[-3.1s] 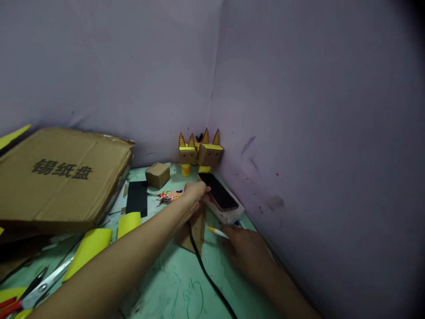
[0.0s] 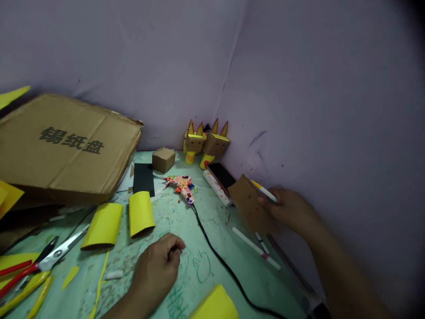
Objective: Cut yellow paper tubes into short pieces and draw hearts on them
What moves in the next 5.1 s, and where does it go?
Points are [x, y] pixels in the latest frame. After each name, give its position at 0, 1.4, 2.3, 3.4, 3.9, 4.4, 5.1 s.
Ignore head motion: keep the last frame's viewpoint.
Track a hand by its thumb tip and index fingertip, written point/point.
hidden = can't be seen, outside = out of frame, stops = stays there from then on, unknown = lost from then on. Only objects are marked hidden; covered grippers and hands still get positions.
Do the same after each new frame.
white marker with orange tip: [265, 191] [293, 233] [210, 227] [188, 270] [190, 237] [191, 249] [181, 263]
flat brown cardboard piece: [251, 206] [261, 221] [266, 226] stops
yellow paper tube: [214, 305] [214, 305] [128, 281] [137, 308] [123, 298] [128, 300] [124, 277]
teal paper heart: hidden hidden [198, 245] [181, 288] [181, 253] [179, 262] [170, 269]
left hand: [174, 250]/[183, 252] [176, 246]/[180, 245] [140, 278]/[129, 248] [160, 297]/[157, 259] [150, 294]/[140, 261] [153, 297]/[148, 264] [148, 276]/[128, 250]
right hand: [263, 196]/[264, 202] [274, 232]/[269, 236] [181, 232]/[179, 223] [153, 299]/[162, 293] [165, 250]/[171, 253] [165, 273]/[166, 263] [146, 280]/[153, 243]

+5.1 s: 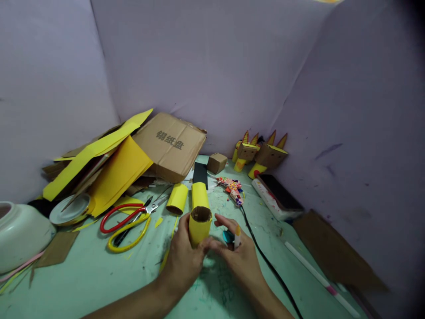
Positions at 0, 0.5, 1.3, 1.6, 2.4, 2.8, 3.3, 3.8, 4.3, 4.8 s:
white marker with orange tip: [237, 237] [246, 233] [230, 235] [228, 230] [229, 231] [225, 235] [227, 238] [229, 242] [228, 242] [229, 248]
yellow paper tube: [200, 226] [200, 229] [211, 241] [212, 243] [212, 240] [209, 245] [209, 245] [208, 250] stops
teal paper heart: [228, 237] hidden hidden hidden hidden [240, 228] stops
left hand: [210, 237]/[194, 216] [210, 238]/[194, 216] [220, 250]/[217, 226] [218, 246]/[211, 227] [211, 253]/[218, 222] [207, 252]/[212, 224] [212, 261]/[213, 235] [210, 248]/[215, 244] [208, 244]/[213, 244] [202, 259]/[213, 251]
right hand: [210, 237]/[214, 216] [229, 225]/[225, 209] [213, 243]/[210, 226] [211, 248]/[210, 230] [219, 236]/[212, 225] [211, 245]/[208, 224] [211, 246]/[207, 237] [212, 245]/[209, 241] [213, 243]/[209, 243] [207, 260]/[209, 252]

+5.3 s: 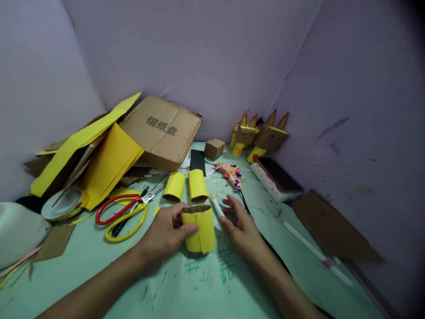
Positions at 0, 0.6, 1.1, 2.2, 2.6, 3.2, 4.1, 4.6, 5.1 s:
yellow paper tube: [199, 229] [217, 219] [226, 211] [220, 215] [221, 208] [216, 202] [231, 233] [234, 240] [234, 243]
yellow paper tube: [175, 186] [175, 186] [171, 186] [209, 225] [209, 225] [216, 224] [235, 249] [239, 258] [239, 263]
left hand: [200, 226]/[201, 216] [192, 195]/[186, 182] [179, 188]/[167, 173] [211, 226]/[203, 193] [212, 226]/[198, 189] [213, 231]/[204, 195] [230, 250]/[227, 232] [232, 252]/[233, 248] [230, 253]/[230, 254]
right hand: [219, 216]/[223, 195] [212, 220]/[208, 216] [224, 208]/[218, 205] [217, 218]/[208, 205] [216, 214]/[209, 207] [206, 239]/[210, 210] [226, 250]/[227, 231] [230, 250]/[230, 244] [230, 256]/[234, 253]

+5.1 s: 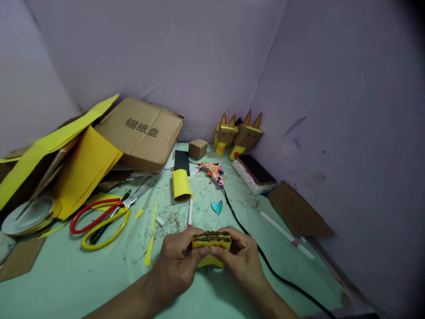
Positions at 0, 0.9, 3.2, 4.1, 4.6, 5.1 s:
yellow paper tube: [212, 236] [213, 215] [214, 226] [213, 232] [215, 232] [211, 231]
yellow paper tube: [211, 250] [212, 231] [213, 245] [210, 248] stops
red and yellow scissors: [112, 216] [112, 216] hidden [166, 241] [168, 239] [162, 233]
left hand: [208, 245]/[209, 246] [207, 226]/[205, 228] unknown
right hand: [209, 248]/[213, 245] [207, 236]/[209, 220] [209, 252]/[206, 234] [215, 254]/[214, 249] [210, 253]/[211, 245] [210, 253]/[211, 243]

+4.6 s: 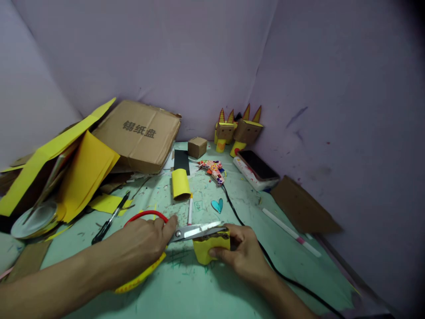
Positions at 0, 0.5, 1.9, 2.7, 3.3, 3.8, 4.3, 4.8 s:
yellow paper tube: [214, 231] [210, 231] [211, 236] [211, 232] [212, 212] [209, 216] [220, 227] [215, 213]
yellow paper tube: [211, 248] [209, 246] [208, 250] [209, 247] [207, 229] [207, 235] [207, 238] [194, 219]
red and yellow scissors: [166, 239] [160, 233] [163, 237] [163, 239] [124, 233] [82, 226] stops
left hand: [146, 234]/[175, 222] [155, 233]/[175, 218] [141, 233]/[173, 216] [145, 233]/[173, 226] unknown
right hand: [209, 253]/[210, 245] [209, 253]/[210, 243] [212, 254]/[210, 250] [209, 252]/[212, 248] [200, 236]/[207, 209] [212, 262]/[212, 203] [206, 258]/[195, 219] [199, 233]/[203, 216]

